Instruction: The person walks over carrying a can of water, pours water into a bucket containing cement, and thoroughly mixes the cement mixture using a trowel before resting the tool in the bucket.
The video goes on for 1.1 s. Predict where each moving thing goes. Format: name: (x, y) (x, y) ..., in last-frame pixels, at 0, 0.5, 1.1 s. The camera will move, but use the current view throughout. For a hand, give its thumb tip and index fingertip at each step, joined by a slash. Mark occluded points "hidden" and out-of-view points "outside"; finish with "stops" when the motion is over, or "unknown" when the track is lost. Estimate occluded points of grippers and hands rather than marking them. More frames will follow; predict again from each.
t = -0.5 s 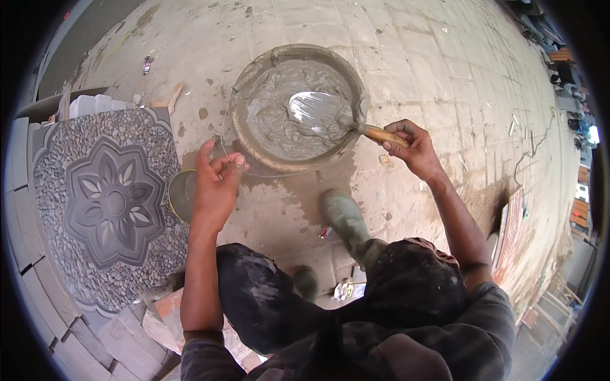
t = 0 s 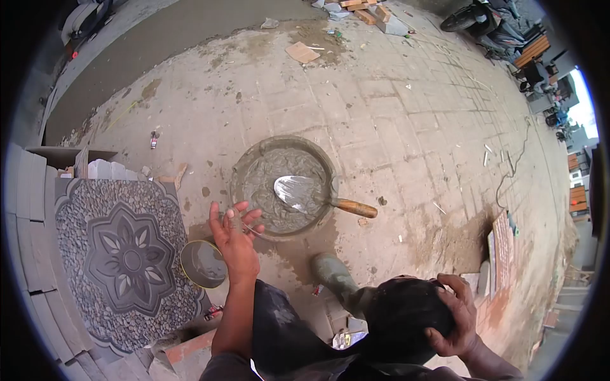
left hand: (230, 211)/(219, 202) (251, 199)/(258, 189) (265, 175)/(280, 192)
right hand: (432, 334)/(446, 286) (409, 296)/(406, 260) (395, 336)/(402, 284)

